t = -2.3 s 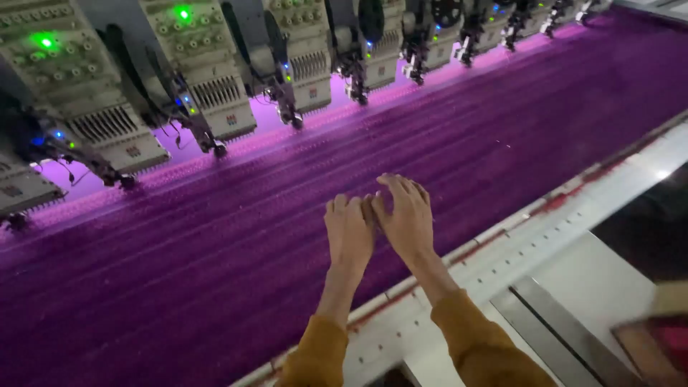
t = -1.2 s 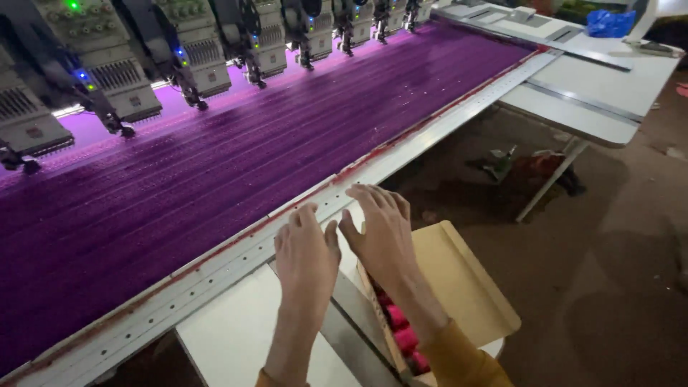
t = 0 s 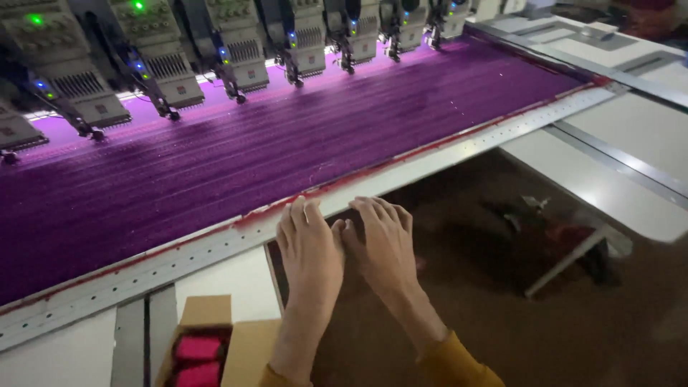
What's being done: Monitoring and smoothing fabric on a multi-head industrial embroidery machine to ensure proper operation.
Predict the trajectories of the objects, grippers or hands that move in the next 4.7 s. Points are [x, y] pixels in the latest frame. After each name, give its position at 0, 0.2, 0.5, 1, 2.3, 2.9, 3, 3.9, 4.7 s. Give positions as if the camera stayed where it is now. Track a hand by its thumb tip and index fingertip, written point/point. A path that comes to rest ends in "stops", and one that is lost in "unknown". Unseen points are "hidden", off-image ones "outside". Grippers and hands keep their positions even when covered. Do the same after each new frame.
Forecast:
left hand: [342, 225]/[318, 205] [358, 207]/[337, 189] [357, 185]/[346, 161] [329, 167]/[321, 144] [322, 131]/[313, 133] [312, 123]/[309, 126] [313, 124]/[310, 127] [321, 122]/[320, 107] [316, 109]/[324, 110]
right hand: [345, 225]/[350, 208] [363, 204]/[365, 190] [371, 166]/[372, 156] [343, 147]/[342, 139] [336, 131]/[330, 124] [322, 111]/[325, 111] [321, 112]/[324, 111] [329, 128]/[325, 128] [317, 104]/[316, 108]

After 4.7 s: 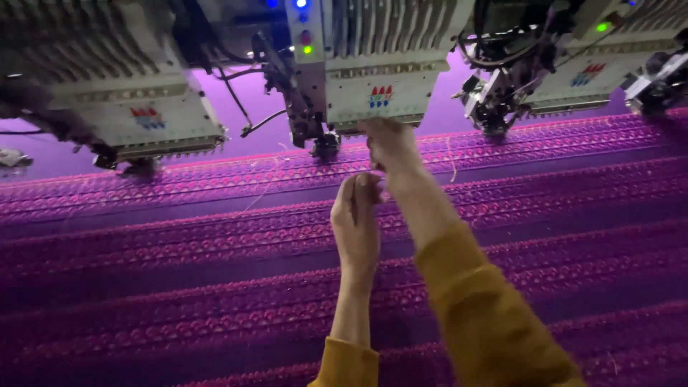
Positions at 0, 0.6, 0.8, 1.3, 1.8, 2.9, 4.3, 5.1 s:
short pale loose thread: [451, 159] [451, 159] [451, 159] [456, 141] hidden hidden hidden hidden
long pale loose thread: [264, 187] [264, 187] [264, 187] [264, 187] hidden hidden [271, 148] hidden
left hand: [361, 176]/[379, 176] [418, 186]/[407, 177] [452, 190]/[434, 175] [455, 158]/[448, 160] [456, 156]/[460, 152] [274, 179]/[253, 184] [265, 147]/[277, 157] [306, 270]/[310, 266]
right hand: [366, 130]/[361, 140] [486, 169]/[473, 160] [492, 175]/[482, 164] [509, 176]/[496, 161] [512, 177]/[502, 161] [379, 219]/[372, 211] [368, 230]/[359, 213] [368, 222]/[367, 207]

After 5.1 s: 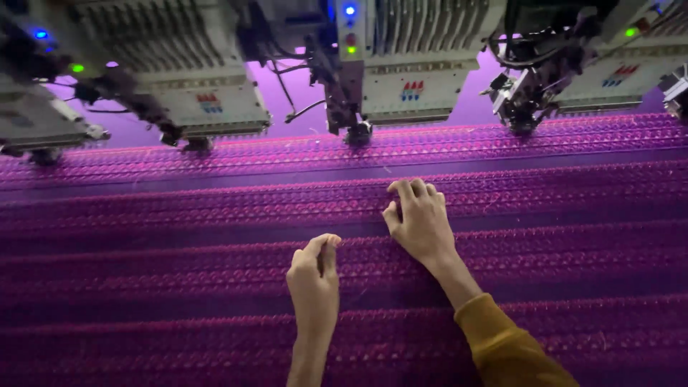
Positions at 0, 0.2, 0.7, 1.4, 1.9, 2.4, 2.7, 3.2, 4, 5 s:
long pale loose thread: hidden hidden hidden [247, 241] [257, 248] [257, 250] [257, 251] [256, 254] hidden hidden
left hand: [335, 242]/[337, 240] [302, 260]/[304, 255] [257, 239]/[252, 236] [252, 252]/[250, 259] [237, 203]/[243, 205] [257, 188]/[252, 187] [254, 189]/[254, 195] [248, 266]/[245, 258] [246, 250]/[246, 247] [243, 350]/[247, 345]
right hand: [391, 206]/[391, 193] [361, 233]/[375, 206] [326, 266]/[354, 221] [277, 257]/[310, 215] [274, 253]/[306, 212] [283, 250]/[310, 212] [282, 248]/[309, 207] [287, 292]/[305, 247] [285, 327]/[304, 273] outside/[299, 362]

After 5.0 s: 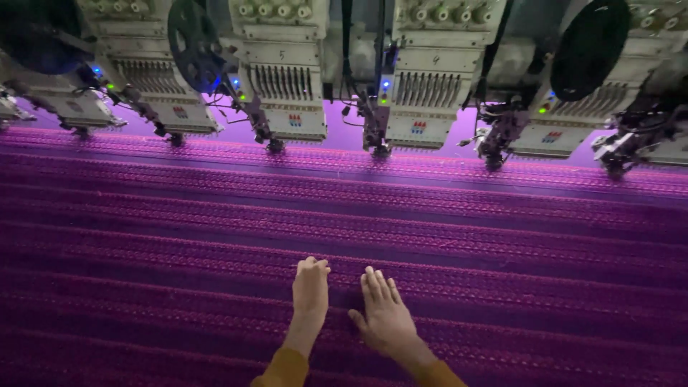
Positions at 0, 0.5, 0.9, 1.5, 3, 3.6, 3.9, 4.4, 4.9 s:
left hand: [325, 268]/[327, 267] [322, 262]/[323, 264] [327, 253]/[330, 259] [309, 354]/[306, 344] [302, 386]/[304, 378] outside outside outside outside
right hand: [349, 310]/[363, 275] [350, 313]/[364, 279] [350, 311]/[365, 277] [349, 331]/[363, 295] outside outside outside outside outside

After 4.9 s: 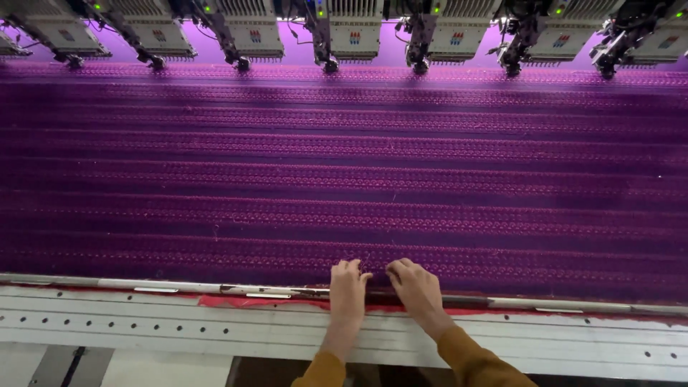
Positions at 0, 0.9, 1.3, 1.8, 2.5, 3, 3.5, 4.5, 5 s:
tangle of thin pale thread: [370, 261] [367, 259] [383, 248] [401, 234] [387, 231] [377, 229] [388, 231] [397, 225] [401, 220]
left hand: [369, 275]/[358, 260] [351, 250]/[355, 249] [383, 227]/[387, 230] [386, 229]/[380, 230] [390, 222]/[389, 222] [369, 239]/[371, 231] [412, 273]/[400, 241] [411, 270]/[400, 238] [409, 268]/[403, 232]
right hand: [390, 272]/[389, 271] [396, 243]/[398, 247] [399, 239]/[401, 247] [404, 240]/[405, 242] [399, 223]/[393, 214] [407, 232]/[403, 234] [412, 244]/[406, 239] [411, 247]/[408, 242] [415, 247]/[412, 241]

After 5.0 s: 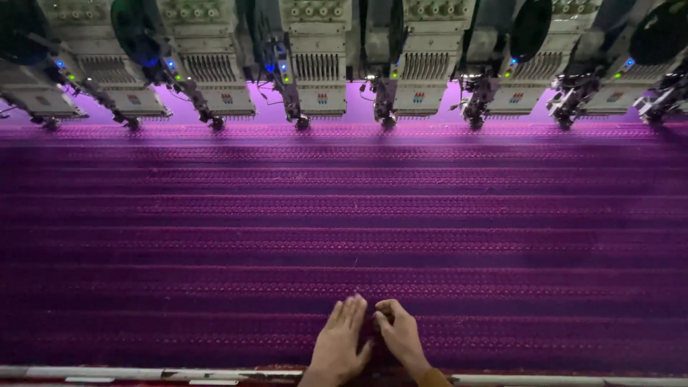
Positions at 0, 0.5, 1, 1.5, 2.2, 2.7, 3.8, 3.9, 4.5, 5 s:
tangle of thin pale thread: [356, 293] [359, 291] [363, 293] [355, 312] [360, 292] [358, 265] [354, 259] [357, 264] stops
left hand: [371, 342]/[364, 301] [356, 333]/[366, 292] [360, 298]/[357, 298] [354, 316]/[349, 319] [351, 301]/[360, 299] [357, 270]/[359, 271] [352, 262]/[349, 267] [355, 265]/[350, 269] [351, 267]/[347, 267] [351, 274]/[352, 270]
right hand: [379, 315]/[376, 308] [381, 318]/[380, 312] [391, 314]/[387, 312] [391, 316]/[387, 313] [393, 318]/[387, 311] [393, 319]/[387, 315] stops

